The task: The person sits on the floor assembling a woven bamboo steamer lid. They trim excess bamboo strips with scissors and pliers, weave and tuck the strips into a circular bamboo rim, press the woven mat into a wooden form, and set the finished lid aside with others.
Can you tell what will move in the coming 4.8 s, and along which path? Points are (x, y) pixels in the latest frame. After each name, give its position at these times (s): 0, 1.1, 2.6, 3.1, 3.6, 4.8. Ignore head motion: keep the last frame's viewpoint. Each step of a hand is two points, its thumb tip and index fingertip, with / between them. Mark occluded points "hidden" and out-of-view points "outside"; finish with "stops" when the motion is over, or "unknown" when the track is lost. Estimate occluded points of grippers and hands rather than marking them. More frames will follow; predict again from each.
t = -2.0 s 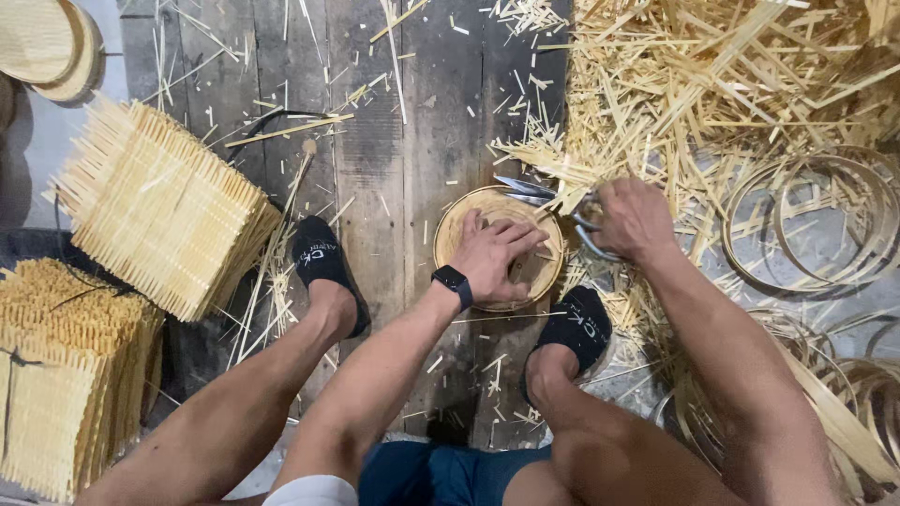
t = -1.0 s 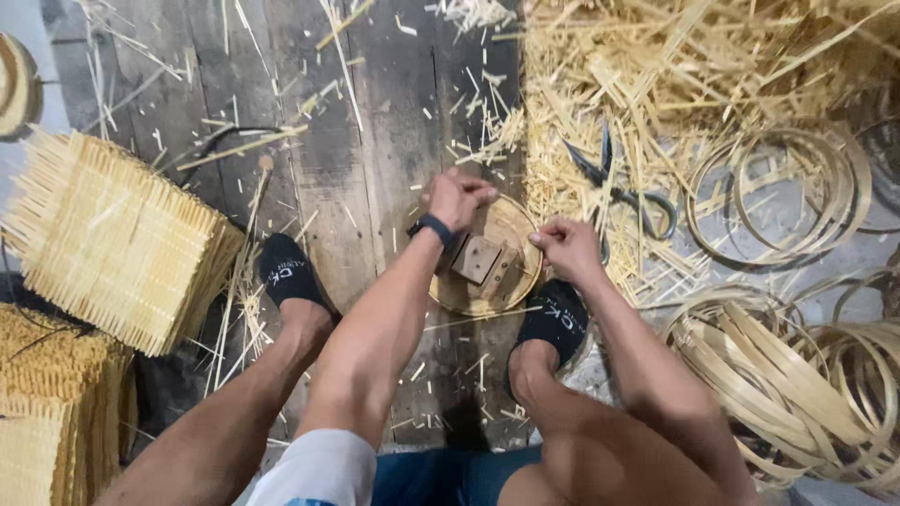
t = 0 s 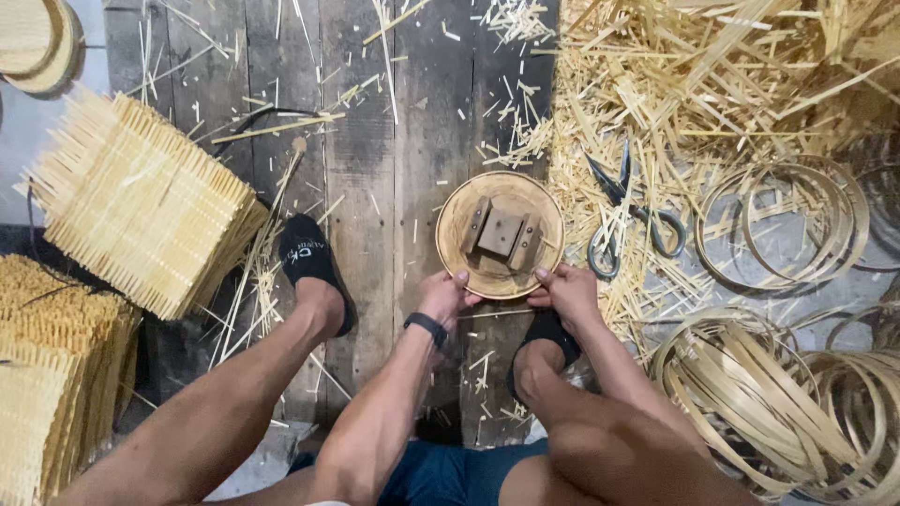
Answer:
round wooden form with block base: (501, 235) (562, 241) (479, 206) (479, 206) hidden hidden
round woven bamboo lid: (499, 235) (442, 232) outside stops
woven bamboo mat: (138, 201) (138, 201) (141, 164) (181, 71) (473, 214) (474, 219)
left hand: (465, 272)/(472, 269) (407, 242)/(399, 232) (212, 201)/(213, 203) (273, 188)/(278, 173) (421, 217)/(408, 201) (599, 248)/(613, 220)
right hand: (539, 270)/(534, 273) (614, 260)/(568, 236) (542, 249)/(531, 257) (574, 237)/(554, 239) (535, 226)/(541, 207) (713, 275)/(693, 248)

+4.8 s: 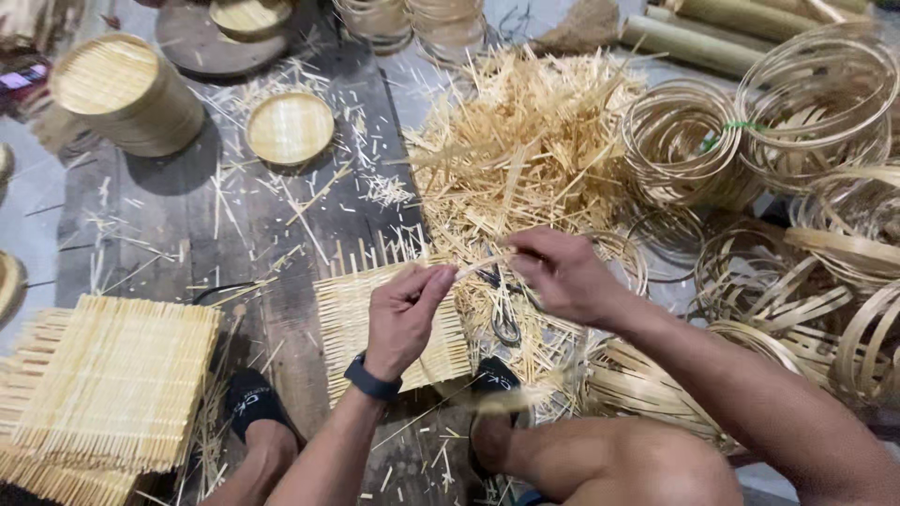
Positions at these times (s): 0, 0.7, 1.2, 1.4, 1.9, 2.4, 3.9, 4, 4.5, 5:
thin bamboo hoop: (513, 330) (446, 407) (402, 322) (405, 328) (415, 350) (398, 306) (402, 324) (402, 325) (399, 325) (408, 334)
left hand: (453, 281)/(457, 266) (360, 292)/(382, 338) (322, 275)/(329, 293) (321, 271)/(317, 297) (366, 286)/(354, 314) (340, 315)/(333, 307) (353, 338)/(345, 336) (350, 335)/(345, 336) (383, 279)/(387, 275) (389, 291)/(386, 284)
right hand: (513, 273)/(501, 265) (382, 344)/(388, 332) (451, 245)/(431, 251) (439, 245)/(426, 265) (438, 273)/(460, 289) (447, 282)/(449, 272) (443, 296)/(449, 295) (442, 296)/(450, 295) (382, 395)/(371, 348) (391, 398)/(381, 359)

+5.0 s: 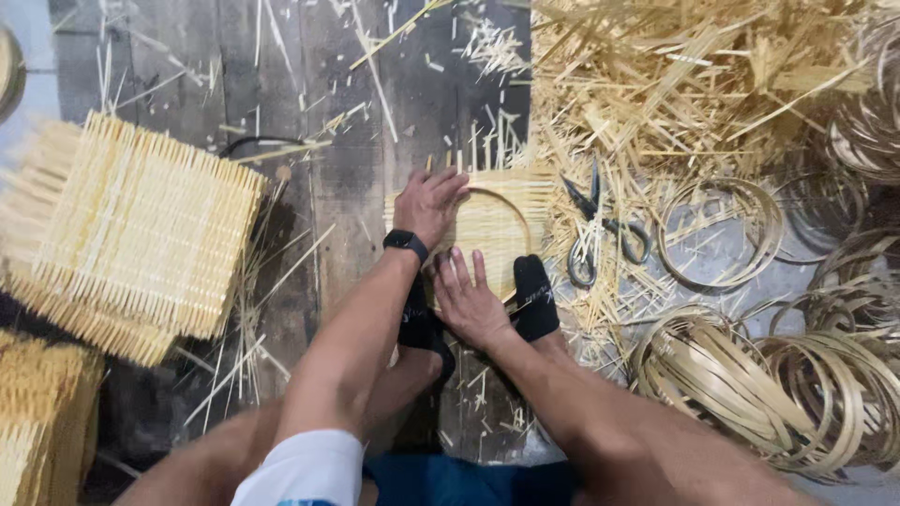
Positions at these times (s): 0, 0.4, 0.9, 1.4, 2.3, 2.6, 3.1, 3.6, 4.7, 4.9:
metal scissors: (600, 222) (600, 222) (600, 222) (600, 222) (584, 231) (638, 252) (631, 199) (595, 265) (527, 217) (532, 217)
woven bamboo mat: (475, 236) (480, 253) (461, 259) (466, 243) (460, 235) (464, 231) (463, 242) (481, 234) (471, 249) (466, 242)
thin bamboo hoop: (474, 249) (476, 259) (458, 263) (462, 242) (457, 237) (461, 233) (457, 242) (478, 235) (469, 249) (464, 245)
left hand: (464, 194)/(461, 182) (458, 184)/(457, 180) (452, 183)/(440, 199) (471, 205)/(457, 178) (491, 245)/(473, 200) (492, 251)/(488, 207) (487, 261)/(423, 221) (492, 275)/(471, 201) (481, 289)/(488, 221) (501, 262)/(479, 210)
right hand: (439, 308)/(438, 268) (454, 271)/(451, 239) (476, 188)/(480, 193) (554, 181)/(558, 172) (587, 275)/(599, 249) (607, 291)/(624, 294) (621, 210)/(643, 217) (581, 287)/(598, 302) (553, 234)/(575, 219) (556, 226)/(569, 220)

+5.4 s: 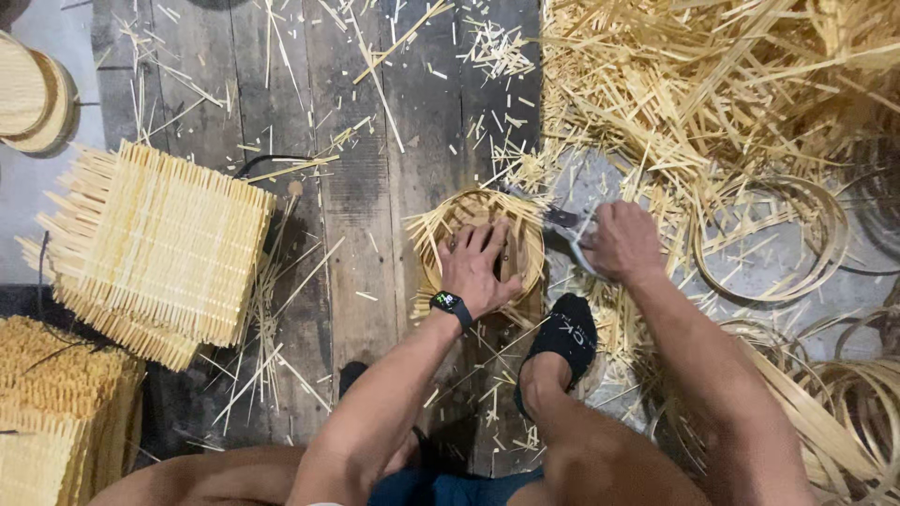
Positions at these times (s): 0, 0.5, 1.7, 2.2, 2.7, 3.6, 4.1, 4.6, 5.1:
metal scissors: (562, 222) (547, 222) (556, 230) (553, 227) (545, 225) (551, 229) (641, 194) (600, 223) (600, 223)
round wooden form with block base: (482, 253) (480, 257) (487, 260) (482, 261) (483, 266) (478, 264) (476, 268) (488, 288) (480, 280)
woven bamboo mat: (482, 253) (480, 257) (487, 260) (482, 261) (483, 266) (478, 264) (476, 268) (491, 285) (481, 279)
thin bamboo hoop: (482, 253) (480, 257) (487, 260) (482, 261) (483, 266) (478, 264) (476, 268) (491, 285) (481, 279)
left hand: (517, 285)/(504, 222) (493, 302)/(521, 239) (496, 283)/(482, 215) (520, 285)/(487, 217) (497, 312)/(522, 253) (484, 306)/(491, 230) (490, 272)/(478, 221) (505, 229)/(495, 226) (439, 233)/(436, 233)
right hand: (580, 234)/(603, 219) (587, 239)/(587, 218) (582, 228)/(586, 216) (581, 242)/(579, 226) (562, 248)/(584, 212) (582, 241)/(592, 230) (627, 229)/(678, 212) (540, 277)/(547, 270) (538, 287)/(540, 282)

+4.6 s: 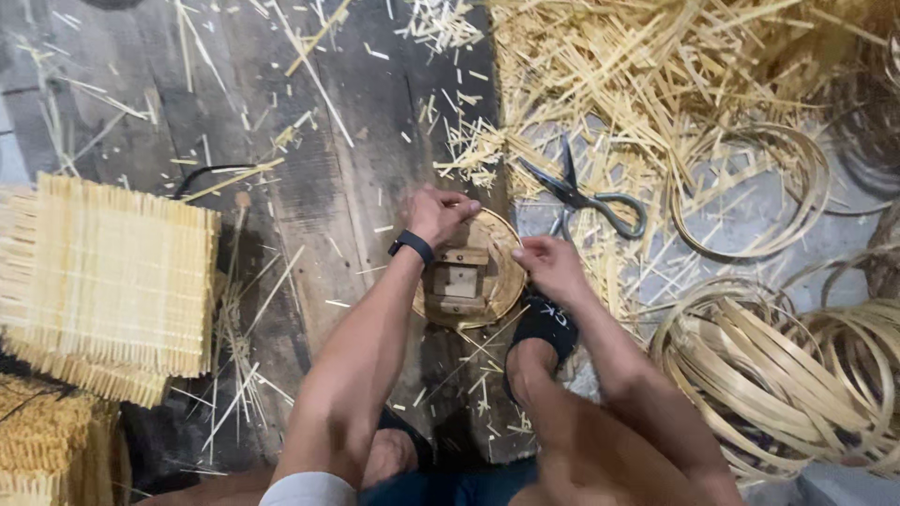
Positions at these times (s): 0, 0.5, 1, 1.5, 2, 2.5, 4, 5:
round wooden form with block base: (465, 270) (458, 263) (458, 242) (453, 230) (482, 218) (553, 240) (439, 212) hidden
woven bamboo mat: (468, 267) (458, 260) (462, 242) (454, 228) (479, 195) (408, 211) hidden hidden
thin bamboo hoop: (468, 267) (458, 260) (462, 242) (454, 228) (479, 195) (408, 211) hidden hidden
woven bamboo mat: (115, 274) (115, 274) (115, 274) (115, 274) (115, 274) (115, 274) (71, 258) (422, 235)
left hand: (475, 208)/(465, 205) (407, 219)/(405, 219) (395, 238)/(409, 235) (413, 266)/(416, 260) (438, 223)/(436, 205) (357, 232)/(360, 230) (203, 261)/(180, 254) (375, 237)/(368, 232)
right hand: (518, 252)/(524, 244) (517, 262)/(519, 257) (525, 257)/(514, 260) (505, 257)/(504, 265) (493, 250)/(507, 215) (587, 253)/(582, 222) (517, 222)/(504, 225) (498, 222)/(505, 203)

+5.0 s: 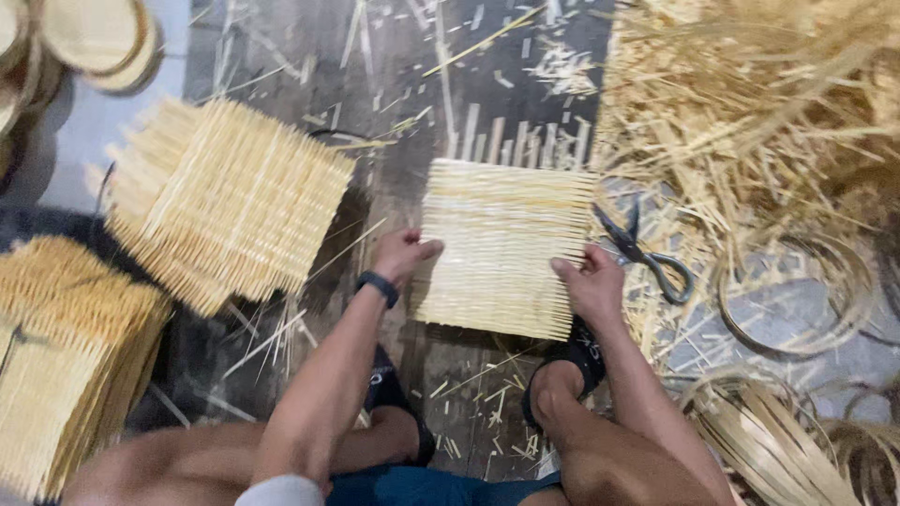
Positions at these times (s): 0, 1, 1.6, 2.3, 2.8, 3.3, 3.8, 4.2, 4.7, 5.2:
thin bamboo hoop: hidden (782, 333) (727, 348) (577, 392) (565, 444) (586, 454) (542, 291) (525, 239) (515, 225) (505, 246)
left hand: (441, 244)/(434, 239) (365, 220)/(345, 209) (501, 191)/(540, 205) (576, 372)/(582, 340) (533, 308)/(526, 327) (511, 230)/(517, 309) (453, 177)/(459, 208) (435, 170)/(427, 201) (437, 207)/(436, 205) (442, 238)/(437, 230)
right hand: (557, 262)/(567, 248) (745, 337)/(750, 332) (725, 436)/(715, 434) (610, 315)/(603, 285) (561, 345)/(560, 336) (515, 337)/(536, 337) (687, 214)/(633, 223) (657, 221)/(602, 231) (591, 227)/(597, 220) (571, 245)/(580, 237)

